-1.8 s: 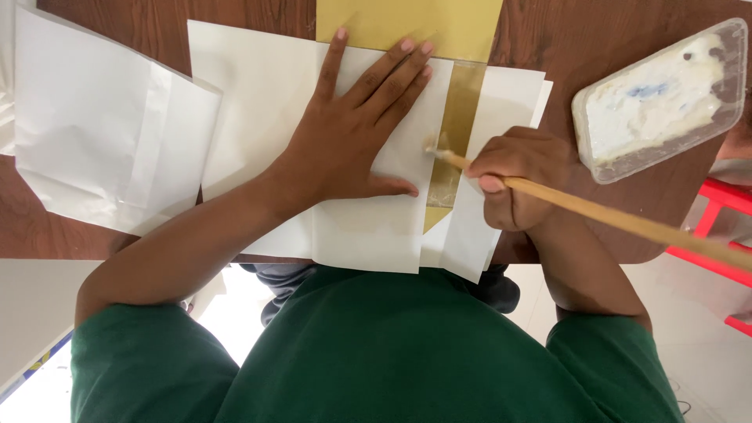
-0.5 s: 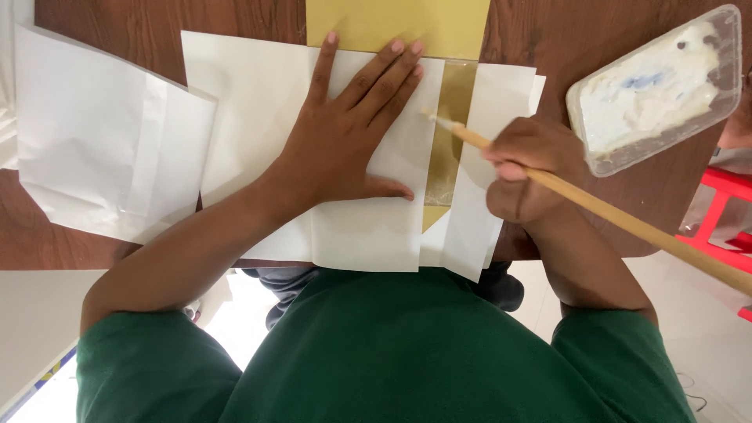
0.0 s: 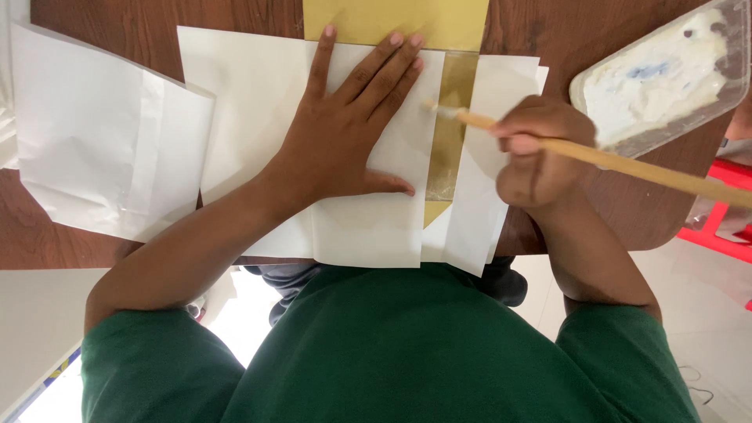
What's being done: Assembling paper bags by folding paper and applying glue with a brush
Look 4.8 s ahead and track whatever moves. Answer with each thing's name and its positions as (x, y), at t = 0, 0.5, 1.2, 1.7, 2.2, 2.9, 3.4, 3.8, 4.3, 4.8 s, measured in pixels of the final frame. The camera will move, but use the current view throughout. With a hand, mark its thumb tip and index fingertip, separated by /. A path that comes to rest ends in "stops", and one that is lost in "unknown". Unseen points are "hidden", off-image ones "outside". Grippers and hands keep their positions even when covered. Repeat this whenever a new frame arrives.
long wooden glue brush: (605, 160) (616, 106) (704, 161) (743, 186) outside (728, 289) (739, 283) (732, 255) (738, 251) (654, 234)
clear plastic tub of white glue: (660, 81) (660, 81) (660, 81) (634, 99) (618, 194) (614, 189) (609, 187) (606, 187) (640, 132) (639, 122)
left hand: (429, 196)/(420, 59) (429, 201)/(422, 60) (436, 206)/(456, 90) (471, 220)/(461, 153) (546, 280)/(577, 167) (582, 281)/(592, 150) (580, 280)/(588, 147) (578, 281)/(592, 143) (615, 210)/(645, 76) (404, 206)/(406, 88)
right hand: (522, 143)/(497, 128) (631, 107)/(592, 115) outside (714, 113)/(742, 126) outside/(749, 201) (684, 255)/(639, 245) (696, 253)/(648, 248) (728, 245)/(687, 240) outside/(735, 248) (630, 230)/(607, 226)

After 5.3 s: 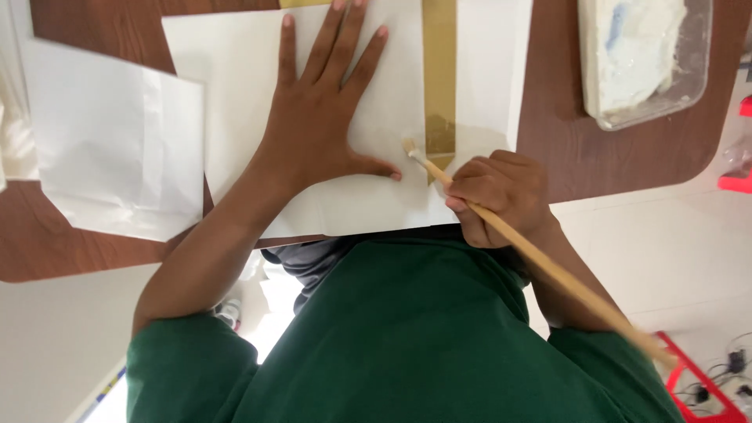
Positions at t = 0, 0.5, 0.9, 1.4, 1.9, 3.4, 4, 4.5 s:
long wooden glue brush: (535, 255) (543, 145) (574, 181) (571, 190) (550, 77) (566, 181) (548, 192) (560, 240)
right hand: (453, 190)/(455, 190) (468, 124)/(472, 137) (468, 169)/(473, 177) (469, 158)/(471, 161) (470, 102)/(465, 118) (473, 157)/(471, 171) (457, 160)/(456, 162) (463, 202)/(468, 207)

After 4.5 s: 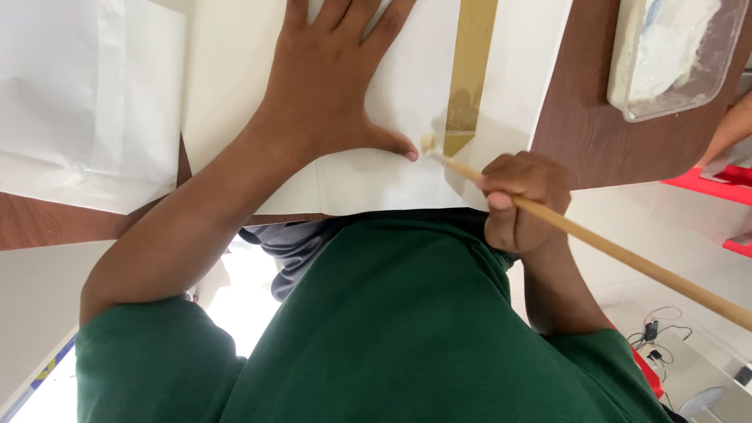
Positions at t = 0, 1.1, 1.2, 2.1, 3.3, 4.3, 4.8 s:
long wooden glue brush: (593, 240) (596, 250) (592, 253) (606, 204) outside outside (746, 251)
clear plastic tub of white glue: (676, 33) (676, 33) (676, 33) (676, 33) (712, 46) (605, 133) (611, 131)
left hand: (411, 160)/outside (410, 162)/outside (410, 161)/outside (414, 164)/outside (525, 141)/(600, 50) (549, 227)/(674, 84) (560, 231)/(667, 81)
right hand: (497, 193)/(489, 197) (500, 196)/(484, 185) (501, 204)/(483, 193) (521, 148)/(502, 136) outside (708, 191)/(687, 182) (697, 208)/(671, 212)

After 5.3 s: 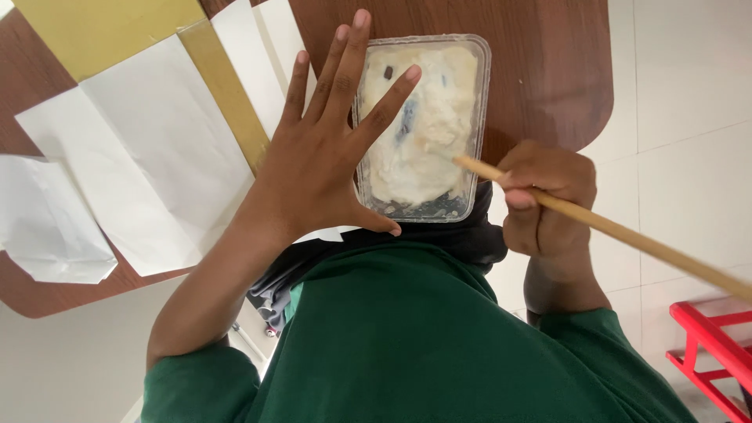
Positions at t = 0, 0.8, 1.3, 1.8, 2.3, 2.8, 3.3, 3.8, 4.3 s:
long wooden glue brush: (593, 220) (586, 212) (581, 226) (613, 136) (537, 212) (349, 286) (342, 335) (329, 343) (331, 318)
clear plastic tub of white glue: (422, 128) (421, 130) (418, 130) (418, 103) (398, 37) stops
left hand: (405, 246)/(417, 72) (399, 240)/(419, 72) (401, 238)/(415, 71) (420, 226)/(409, 37) (229, 144)/(195, 73) (221, 232)/(193, 170) (214, 206)/(186, 155) (226, 199)/(181, 149) (222, 202)/(180, 150)
right hand: (509, 188)/(498, 182) (458, 186)/(459, 191) (450, 190)/(455, 202) (599, 126)/(573, 149) (538, 203)/(522, 209) (293, 257)/(295, 242) (280, 262)/(293, 251) (263, 268)/(290, 262) (261, 281)/(273, 270)

